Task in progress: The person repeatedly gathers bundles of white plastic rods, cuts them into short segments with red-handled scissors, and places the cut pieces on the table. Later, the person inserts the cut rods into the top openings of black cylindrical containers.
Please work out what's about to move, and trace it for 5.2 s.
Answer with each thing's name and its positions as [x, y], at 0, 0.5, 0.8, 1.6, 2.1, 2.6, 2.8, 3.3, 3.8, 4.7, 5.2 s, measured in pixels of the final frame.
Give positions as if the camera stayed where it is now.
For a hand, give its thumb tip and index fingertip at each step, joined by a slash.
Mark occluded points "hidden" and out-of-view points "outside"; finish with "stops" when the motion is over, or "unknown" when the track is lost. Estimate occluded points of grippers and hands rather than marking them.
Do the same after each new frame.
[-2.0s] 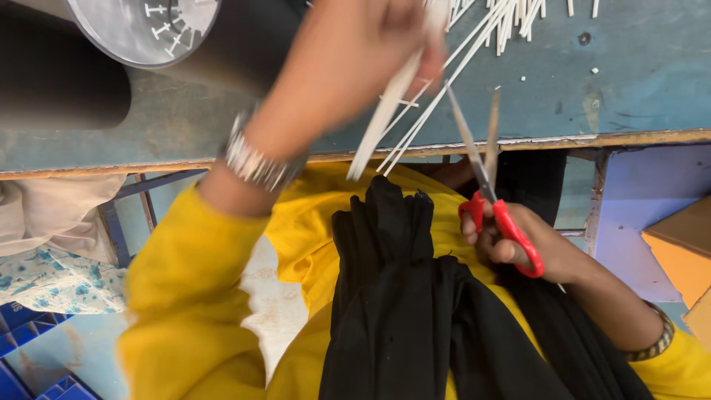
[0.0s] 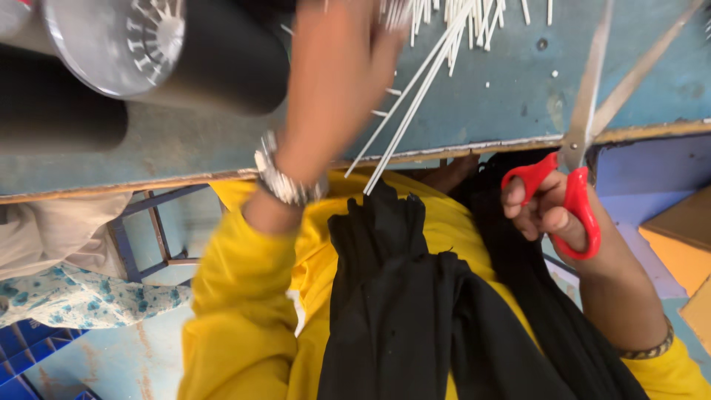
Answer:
red-handled scissors: [574, 153] [579, 131] [590, 126] [676, 98] [651, 46] [636, 37] stops
bundle of long white plastic rods: [413, 100] [461, 16] [464, 19] [449, 15] [432, 77] [483, 74] [486, 81] [490, 86] [488, 93] [468, 113] [466, 120]
left hand: [404, 39]/[400, 18] [425, 101]/[408, 84] [412, 94]/[401, 92] [402, 56]/[396, 61] [437, 73]/[449, 44] [490, 65]/[502, 38] [500, 62]/[508, 36] [503, 76]/[511, 46] [498, 84]/[506, 54] [476, 90]/[488, 79] [474, 98]/[485, 86]
right hand: [559, 221]/[522, 207] [539, 200]/[510, 185] [533, 194]/[519, 181] [597, 158]/[627, 125] [692, 58]/[691, 39] [465, 211]/[468, 162] [463, 197]/[467, 161] [460, 192]/[462, 162] [460, 189]/[464, 162] [448, 208]/[448, 186] [450, 208]/[446, 186]

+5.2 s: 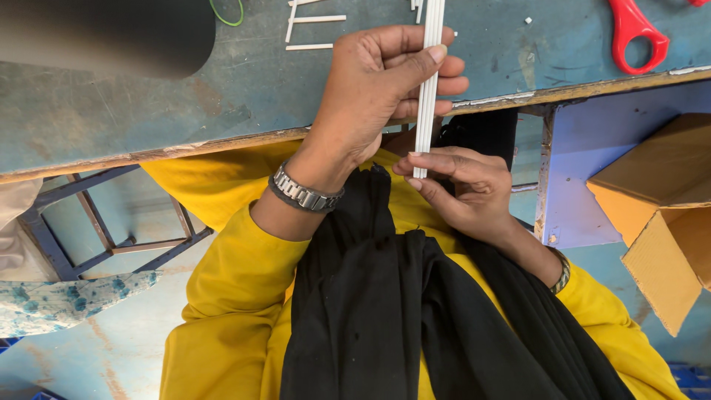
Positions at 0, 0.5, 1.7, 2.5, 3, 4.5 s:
red-handled scissors: [633, 28] [633, 28] [633, 28] [633, 28] [633, 28] [539, 170]
left hand: [437, 50]/[450, 35] [436, 52]/[448, 37] [426, 63]/[439, 56] [429, 56]/[442, 59] [429, 53]/[445, 51] [393, 126]/[396, 134]
right hand: [414, 178]/[409, 155] [414, 177]/[408, 157] [412, 185]/[404, 165] [414, 200]/[407, 181] [414, 201]/[408, 179] [508, 220]/[506, 204]

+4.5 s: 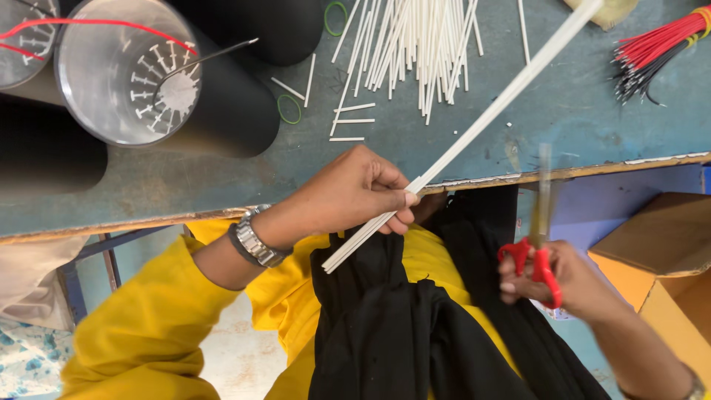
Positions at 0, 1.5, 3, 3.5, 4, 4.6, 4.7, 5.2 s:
red-handled scissors: [538, 239] [449, 246] [479, 229] [577, 217] [660, 170] [612, 87] [612, 87] [595, 78]
bundle of long white plastic rods: [444, 161] [421, 191] [467, 137] [487, 118] [480, 114] [469, 107] [467, 108] [464, 78]
left hand: [412, 199]/[414, 205] [401, 210]/[396, 222] [408, 78]/[392, 76] [479, 135]/[469, 126] unknown
right hand: [516, 285]/[512, 270] [461, 299]/[474, 292] [493, 281]/[460, 269] [581, 276]/[518, 255] [604, 181]/[627, 162] [630, 87]/[641, 75] [631, 86]/[641, 76] [634, 98]/[636, 91]

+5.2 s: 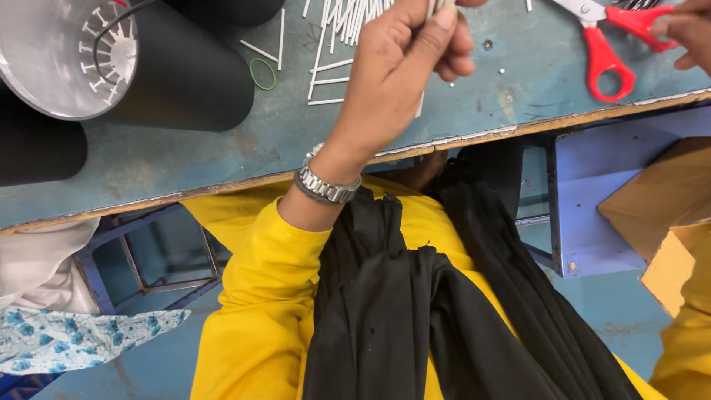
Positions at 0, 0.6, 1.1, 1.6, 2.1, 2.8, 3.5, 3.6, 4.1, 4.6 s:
bundle of long white plastic rods: [439, 22] [475, 47] [464, 48] [426, 33] [451, 61] [451, 89] [450, 95] [446, 96] [426, 116] [424, 116]
left hand: [448, 20]/[468, 28] [461, 74]/[477, 60] [430, 97]/[432, 79] [425, 81]/[434, 65] [451, 82]/[458, 75] [450, 103]/[459, 94] [447, 117]/[457, 106] [442, 115]/[454, 105] [428, 83]/[442, 77] [427, 75]/[441, 73]
right hand: [637, 32]/[640, 24] [454, 72]/[450, 43] [441, 76]/[432, 48] [456, 63]/[458, 33] [437, 161]/[437, 140] [437, 171]/[435, 153] [434, 177]/[434, 163] [433, 181]/[431, 165] [425, 202]/[418, 185] [423, 205]/[417, 190]

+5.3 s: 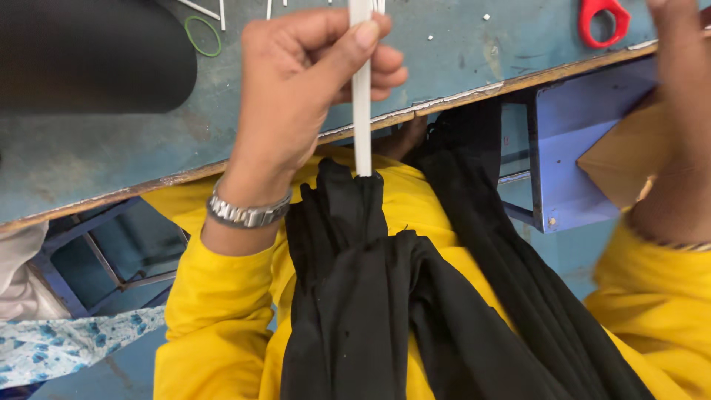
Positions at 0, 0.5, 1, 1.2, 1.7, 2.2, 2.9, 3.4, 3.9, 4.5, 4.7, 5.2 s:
red-handled scissors: [602, 18] outside [616, 60] [547, 135] [450, 179] [434, 181] stops
bundle of long white plastic rods: [361, 72] [375, 98] [378, 108] [371, 101] [357, 153] [356, 155] [356, 151] [355, 147] stops
left hand: [368, 32]/[384, 25] [378, 103]/[389, 101] [382, 112]/[392, 114] [378, 102]/[385, 108] [381, 138]/[380, 150] [377, 140]/[374, 154] [377, 137]/[376, 150] [377, 134]/[374, 147] unknown
right hand: [633, 12]/[651, 21] [597, 30]/outside [584, 119]/[596, 106] [502, 195]/[493, 167] [473, 236]/[466, 221] [444, 238]/[450, 222] stops

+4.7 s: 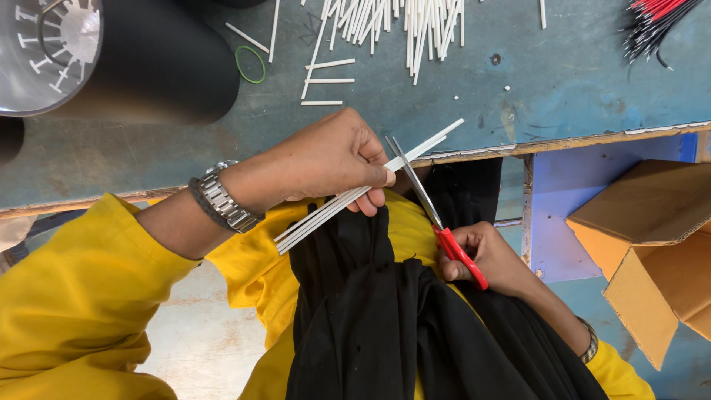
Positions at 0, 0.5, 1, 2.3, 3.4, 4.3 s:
red-handled scissors: [439, 226] [438, 225] [438, 225] [436, 226] [423, 216] [425, 212]
bundle of long white plastic rods: [368, 186] [369, 185] [368, 185] [364, 186] [333, 187] [330, 192]
left hand: [390, 176]/[385, 187] [390, 176]/[387, 187] [391, 175]/[385, 187] [387, 178]/[383, 189] [378, 168]/[374, 177] [382, 169]/[377, 179]
right hand: [438, 277]/[447, 268] [440, 278]/[447, 268] [439, 277]/[446, 268] [438, 276]/[444, 269] [427, 262]/[442, 263] [431, 266]/[441, 262]

